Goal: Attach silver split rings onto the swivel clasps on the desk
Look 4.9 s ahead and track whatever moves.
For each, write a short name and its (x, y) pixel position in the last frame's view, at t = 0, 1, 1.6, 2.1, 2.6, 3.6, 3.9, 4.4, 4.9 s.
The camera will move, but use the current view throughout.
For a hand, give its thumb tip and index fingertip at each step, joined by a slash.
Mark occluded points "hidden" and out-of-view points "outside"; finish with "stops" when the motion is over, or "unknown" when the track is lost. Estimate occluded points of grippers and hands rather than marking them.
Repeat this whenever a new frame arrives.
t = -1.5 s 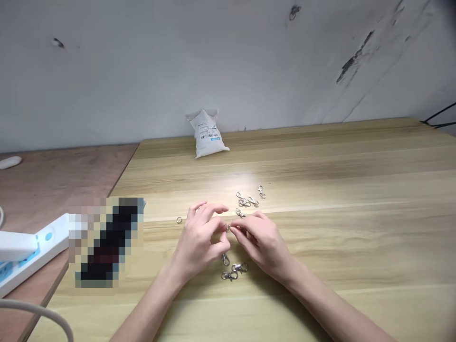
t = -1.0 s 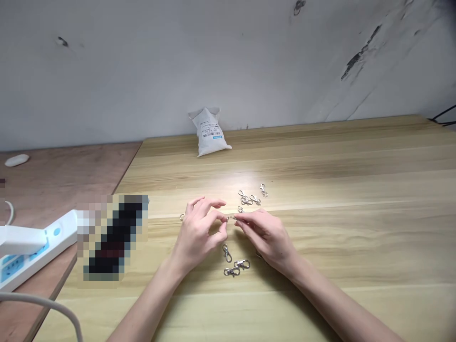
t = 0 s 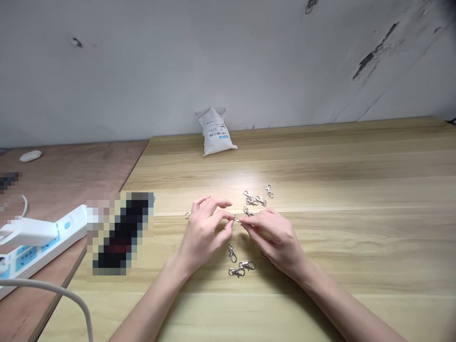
silver swivel clasp: (239, 220) (241, 220) (247, 226) (245, 227) (243, 226) (234, 240) (232, 244) hidden hidden
left hand: (229, 220)/(233, 221) (233, 221)/(235, 224) (240, 224)/(243, 223) (239, 222)/(242, 224) (237, 220)/(238, 223) (238, 225)/(239, 226) (240, 226)/(241, 226) (237, 229)/(241, 232) (237, 236)/(239, 239)
right hand: (249, 226)/(240, 224) (250, 223)/(239, 219) (248, 219)/(242, 224) (247, 222)/(240, 227) (247, 224)/(240, 224) (245, 229)/(236, 225) (245, 228)/(237, 226) (248, 227)/(239, 228) (246, 233)/(242, 237)

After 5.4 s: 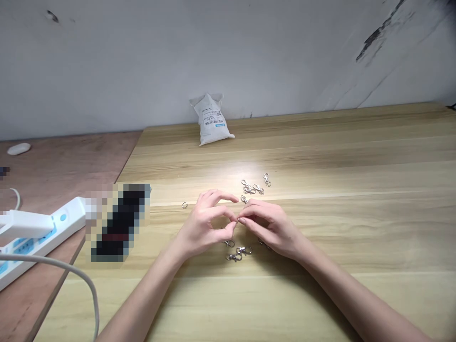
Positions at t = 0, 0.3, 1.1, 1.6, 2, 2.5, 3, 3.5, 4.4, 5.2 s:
silver swivel clasp: hidden hidden (222, 234) (239, 219) (243, 214) (237, 209) stops
silver split ring: hidden hidden (221, 205) (226, 210) (230, 213) (233, 210) stops
left hand: (233, 221)/(236, 226) (233, 220)/(238, 224) (216, 208)/(219, 211) (222, 213)/(224, 216) (224, 215)/(227, 218) (227, 213)/(230, 216) (228, 212)/(231, 215) stops
right hand: (244, 219)/(239, 224) (246, 218)/(239, 224) (231, 227)/(233, 233) (249, 218)/(250, 225) (251, 218)/(248, 222) (244, 210)/(244, 215) stops

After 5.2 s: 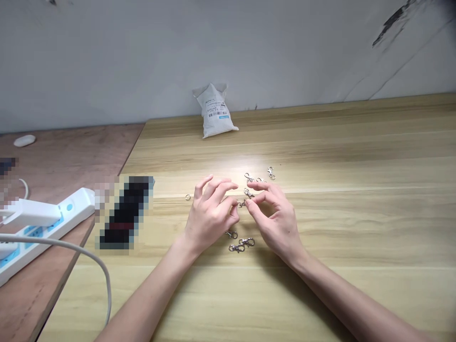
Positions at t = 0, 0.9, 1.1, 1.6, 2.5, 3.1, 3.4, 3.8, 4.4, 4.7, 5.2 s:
silver swivel clasp: (242, 203) (244, 198) (243, 201) (245, 203) (241, 205) (243, 201) (243, 201) (241, 199) (243, 200) (248, 190) (254, 184)
left hand: (233, 202)/(236, 206) (232, 199)/(236, 204) (232, 199)/(237, 204) (234, 201)/(237, 204) (234, 206)/(237, 209) (231, 203)/(238, 198) (232, 202)/(237, 203) (230, 198)/(235, 203) (233, 203)/(238, 208) (220, 199)/(226, 194) (215, 198)/(217, 199)
right hand: (248, 201)/(250, 209) (250, 197)/(250, 208) (249, 199)/(252, 210) (252, 202)/(256, 210) (247, 211)/(241, 211) (252, 207)/(244, 207) (252, 208)/(241, 197) (252, 203)/(241, 198) (256, 201)/(244, 195) (260, 195)/(251, 190) (265, 190)/(258, 186)

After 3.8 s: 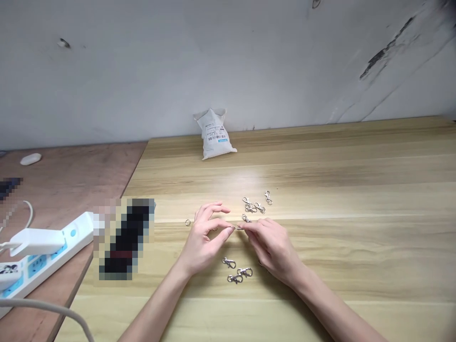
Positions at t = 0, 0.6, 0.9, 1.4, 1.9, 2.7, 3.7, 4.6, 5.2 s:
silver swivel clasp: (240, 228) (242, 229) (247, 219) (253, 211) (255, 213) hidden hidden hidden hidden
silver swivel clasp: (265, 264) (265, 264) (265, 264) (265, 264) (265, 262) (251, 230) (250, 228) (243, 222) (240, 228)
silver split ring: hidden hidden (215, 225) hidden hidden (231, 219) (228, 218) (234, 218) (237, 226)
left hand: (230, 227)/(234, 232) (233, 233)/(237, 238) (220, 228)/(226, 221) (215, 225)/(217, 224) (214, 216)/(216, 218) (228, 224)/(234, 222) (221, 223)/(230, 219) (230, 225)/(237, 221) (232, 227)/(238, 226)
right hand: (251, 233)/(240, 229) (255, 231)/(243, 227) (258, 224)/(249, 220) (263, 219)/(257, 214) (279, 259)/(278, 265) (251, 226)/(250, 226) (256, 230)/(254, 230) (251, 225)/(247, 225) (246, 230)/(244, 232)

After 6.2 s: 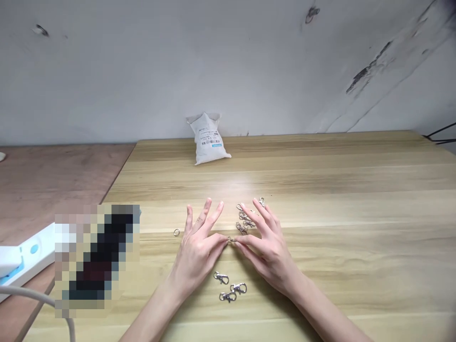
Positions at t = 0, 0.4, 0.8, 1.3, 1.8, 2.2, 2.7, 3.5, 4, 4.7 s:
silver swivel clasp: (234, 241) (233, 237) (239, 246) (232, 246) (233, 247) (249, 228) (252, 231) (257, 235) hidden hidden
silver swivel clasp: (221, 277) (221, 277) (221, 277) (221, 277) (221, 277) (221, 277) (221, 277) (222, 275) (231, 245) (232, 247)
silver split ring: (230, 239) (230, 237) (238, 246) (231, 245) (227, 245) hidden hidden hidden hidden hidden
silver split ring: hidden hidden hidden hidden hidden hidden (198, 224) (212, 230) (222, 235) (230, 243)
left hand: (225, 239)/(227, 242) (223, 239)/(227, 242) (229, 247)/(235, 249) (228, 245)/(231, 239) (222, 238)/(224, 247) (204, 227)/(206, 224) (195, 227)/(197, 222) (197, 226)/(203, 226) (214, 236)/(221, 238) (222, 242)/(228, 246)
right hand: (241, 240)/(237, 242) (239, 242)/(234, 235) (240, 241)/(231, 237) (242, 245)/(230, 240) (238, 245)/(239, 252) (254, 230)/(250, 234) (232, 273)/(233, 259) (228, 259)/(230, 271) (238, 245)/(237, 251) (239, 246)/(240, 250)

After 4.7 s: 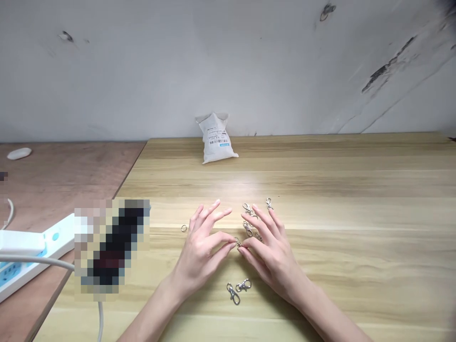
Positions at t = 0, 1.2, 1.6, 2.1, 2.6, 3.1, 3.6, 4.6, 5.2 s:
silver swivel clasp: (239, 245) hidden hidden (242, 249) (256, 240) (285, 239) stops
silver swivel clasp: (244, 285) (244, 285) (244, 285) (244, 285) (244, 285) (242, 285) (244, 274) (245, 248) (248, 244)
silver split ring: (205, 236) (205, 236) (205, 236) (205, 236) (205, 236) (210, 231) (216, 238) (241, 245) (244, 243)
left hand: (229, 239)/(234, 243) (238, 245)/(244, 246) (238, 247)/(245, 241) (232, 239)/(233, 242) (219, 232)/(220, 223) (210, 238)/(211, 234) (215, 239)/(216, 238) (238, 244)/(241, 249) (240, 245)/(242, 247)
right hand: (245, 244)/(246, 248) (248, 242)/(237, 235) (247, 247)/(237, 245) (248, 246)/(244, 249) (257, 236)/(251, 236) (247, 277)/(241, 272) (249, 269)/(246, 276) (249, 252)/(248, 253) (248, 249)/(246, 254)

